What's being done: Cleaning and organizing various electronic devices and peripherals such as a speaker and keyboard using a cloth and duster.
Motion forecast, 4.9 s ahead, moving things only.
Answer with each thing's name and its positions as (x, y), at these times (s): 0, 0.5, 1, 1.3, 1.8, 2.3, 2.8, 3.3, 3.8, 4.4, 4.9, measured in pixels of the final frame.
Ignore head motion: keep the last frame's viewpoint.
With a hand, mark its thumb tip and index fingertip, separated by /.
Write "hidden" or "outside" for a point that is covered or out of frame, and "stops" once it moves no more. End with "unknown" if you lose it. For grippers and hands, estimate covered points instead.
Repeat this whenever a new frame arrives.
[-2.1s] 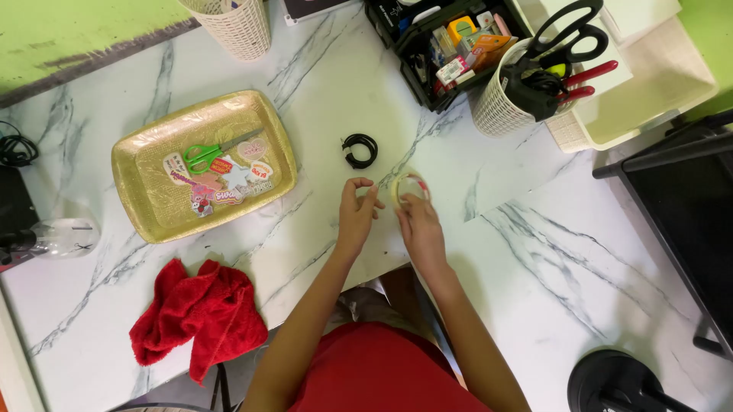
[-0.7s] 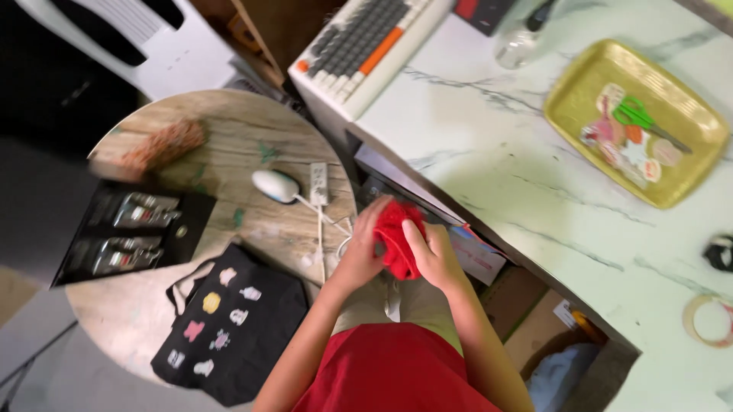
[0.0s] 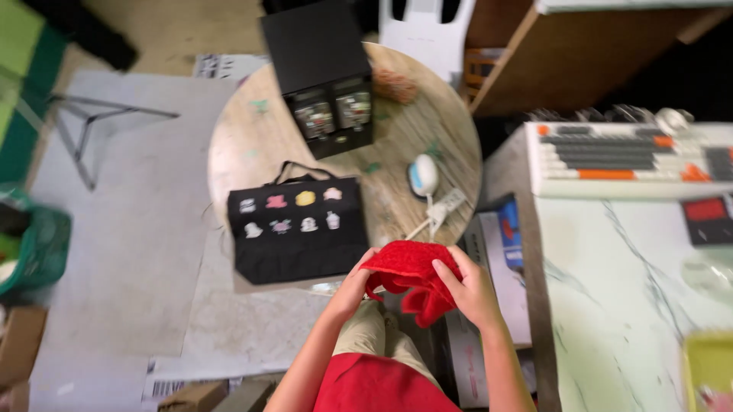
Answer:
red cloth: (412, 275) (254, 262) (163, 240) (140, 215) (147, 166) (187, 118) (223, 29) (286, 95) (276, 95) (329, 90) (334, 129)
black box with metal coin slots: (321, 78) (321, 78) (321, 78) (321, 78) (321, 78) (321, 78) (321, 78) (321, 78) (321, 78) (321, 78) (301, 123)
left hand: (375, 264)/(388, 255) (225, 258)/(241, 250) (138, 246)/(152, 239) (116, 228)/(126, 213) (129, 163)/(142, 152) (172, 101)/(185, 106) (188, 9)/(209, 5) (274, 83)/(295, 65) (250, 30)/(283, 28) (243, 39)/(280, 34) (251, 81)/(288, 69)
right hand: (436, 262)/(437, 257) (260, 237)/(272, 244) (155, 215)/(163, 216) (133, 192)/(144, 194) (134, 150)/(143, 145) (178, 98)/(184, 103) outside (265, 85)/(289, 62) (255, 79)/(270, 72) (315, 69)/(326, 62) (322, 108)/(336, 105)

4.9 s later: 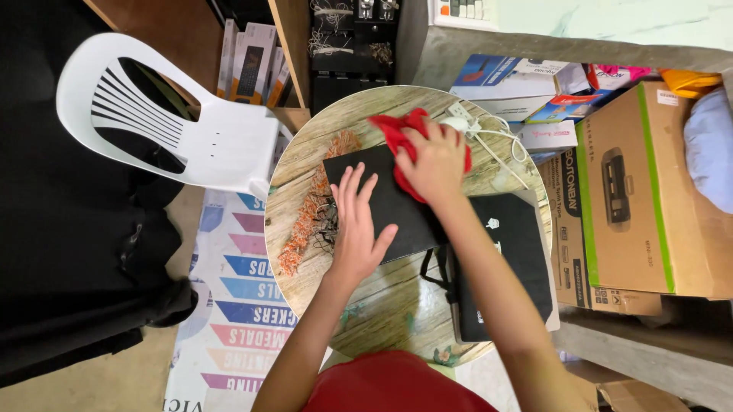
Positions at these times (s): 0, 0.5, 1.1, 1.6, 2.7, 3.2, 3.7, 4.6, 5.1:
red cloth: (419, 149) (420, 207) (382, 198) (457, 201) (442, 239) (438, 245) (458, 230) (412, 250) (413, 273)
black box with metal coin slots: (387, 200) (393, 190) (409, 198) (421, 166) (436, 180) (458, 180) stops
left hand: (399, 223)/(373, 175) (395, 218)/(380, 176) (382, 219)/(375, 184) (443, 229)/(436, 178) (433, 223)/(443, 211) (445, 232)/(452, 225) (413, 257)/(404, 231) (411, 253)/(417, 243) (376, 267)/(381, 248)
right hand: (400, 155)/(404, 132) (402, 226)/(399, 201) (363, 221)/(366, 200) (446, 221)/(453, 205) (419, 248)/(450, 240) (410, 256)/(427, 248) (459, 236)/(473, 227) (414, 251)/(424, 241) (446, 269)/(439, 251)

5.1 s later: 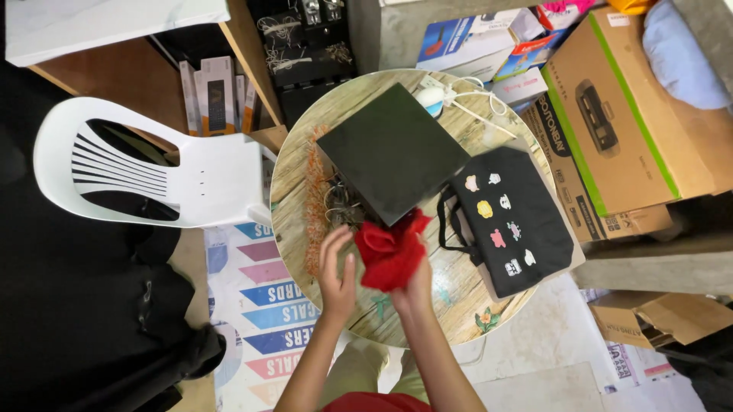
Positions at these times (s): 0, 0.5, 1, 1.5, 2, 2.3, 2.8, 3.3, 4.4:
red cloth: (391, 250) (358, 263) (334, 152) (324, 159) (366, 240) (354, 205) (397, 269) (380, 294) (346, 248)
black box with metal coin slots: (393, 154) (393, 154) (400, 152) (390, 147) (389, 146) (395, 139) (396, 148) (385, 164) (400, 172)
left hand: (350, 253)/(350, 234) (335, 261)/(347, 244) (329, 149)/(331, 147) (339, 168)/(330, 153) (367, 232)/(360, 220) (368, 216)/(363, 197) (385, 246)/(383, 248) (358, 271)/(361, 268) (337, 245)/(340, 234)
right hand: (419, 237)/(410, 222) (385, 231)/(381, 210) (392, 197)/(380, 177) (388, 194)/(378, 171) (390, 191)/(378, 172) (395, 190)/(383, 169) (395, 195)/(383, 175) (395, 223)/(389, 191) (383, 209)/(375, 185)

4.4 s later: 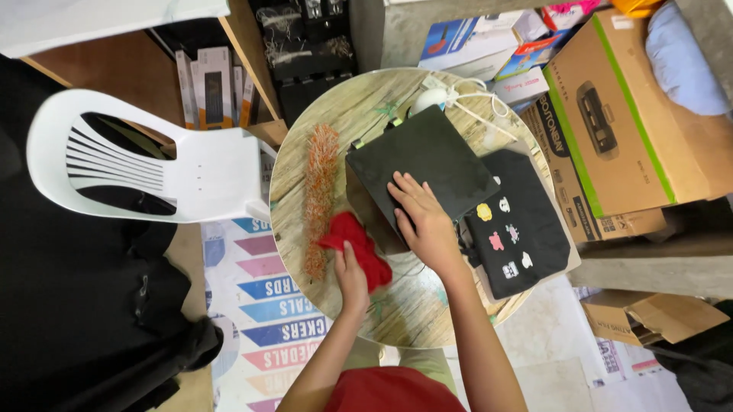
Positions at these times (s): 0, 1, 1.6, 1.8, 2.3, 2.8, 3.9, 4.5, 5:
red cloth: (356, 246) (338, 161) (357, 205) (380, 239) (340, 186) (379, 252) (366, 308) (417, 262) (452, 219)
black box with metal coin slots: (419, 174) (426, 166) (424, 156) (425, 155) (425, 141) (413, 145) (435, 239) (394, 204) (395, 162)
left hand: (348, 242)/(350, 231) (354, 166)/(354, 161) (368, 207)/(365, 214) (385, 241)/(385, 244) (349, 187)/(348, 184) (371, 242)/(371, 241) (338, 240)/(352, 258) (325, 225)/(351, 199) (401, 200)/(419, 185)
right hand: (399, 210)/(391, 185) (408, 202)/(397, 180) (407, 196)/(396, 174) (410, 195)/(398, 173) (403, 194)/(398, 167) (411, 226)/(397, 179) (353, 329)/(367, 301) (423, 265)/(451, 249) (460, 224)/(475, 219)

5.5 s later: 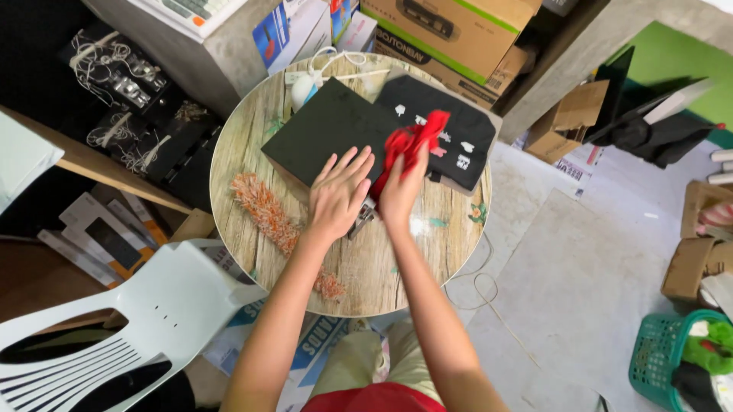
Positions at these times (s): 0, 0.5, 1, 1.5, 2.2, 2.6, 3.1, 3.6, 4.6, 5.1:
red cloth: (410, 149) (386, 202) (353, 249) (382, 211) (365, 225) (361, 248) (397, 222) (395, 230) (390, 230) (402, 219)
black box with metal coin slots: (338, 147) (369, 121) (369, 121) (369, 121) (369, 121) (369, 121) (369, 121) (385, 128) (347, 156) (338, 158)
left hand: (367, 176)/(372, 154) (362, 174)/(368, 154) (363, 173)/(370, 154) (357, 199)/(369, 180) (357, 201)/(364, 180) (361, 208)/(360, 181) (375, 225)/(334, 205) (368, 233)/(338, 209) (359, 250)/(332, 240) (355, 250)/(327, 242)
right hand: (401, 155)/(423, 137) (353, 225)/(373, 196) (355, 264)/(349, 240) (370, 234)/(377, 216) (365, 234)/(374, 207) (372, 247)/(376, 225) (380, 233)/(394, 223) (397, 231)/(397, 219) (387, 244)/(386, 219) (387, 227)/(394, 207)

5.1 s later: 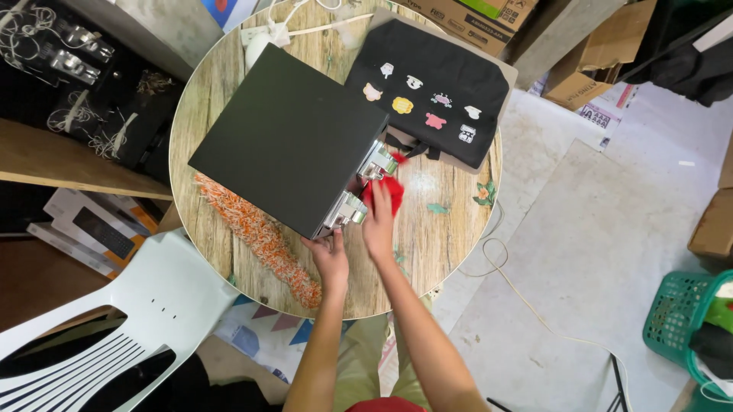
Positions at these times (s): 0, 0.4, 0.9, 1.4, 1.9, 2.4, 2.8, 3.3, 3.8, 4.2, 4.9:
red cloth: (385, 192) (370, 218) (373, 222) (385, 194) (379, 216) (402, 203) (394, 160) (386, 187) (382, 179) (386, 219) (400, 258)
black box with metal coin slots: (290, 143) (298, 143) (298, 137) (306, 142) (308, 151) (308, 151) (308, 151) (308, 151) (308, 151) (308, 151) (316, 230)
left hand: (338, 230)/(308, 223) (341, 229)/(309, 221) (340, 227)/(309, 214) (348, 215)/(345, 193) (349, 205)/(353, 177) (345, 205)/(356, 174) (357, 203)/(358, 171) (355, 195)/(355, 167) (349, 191)/(348, 166) (308, 184)/(301, 162) (295, 249)/(273, 229)
right hand: (369, 203)/(375, 180) (364, 219)/(375, 190) (371, 206)/(377, 190) (387, 193)/(374, 175) (387, 200)/(375, 184) (361, 216)/(366, 189) (388, 147)/(408, 106) (384, 127)/(393, 130) (392, 124)/(391, 130) (389, 209)/(395, 191) (387, 211)/(395, 173)

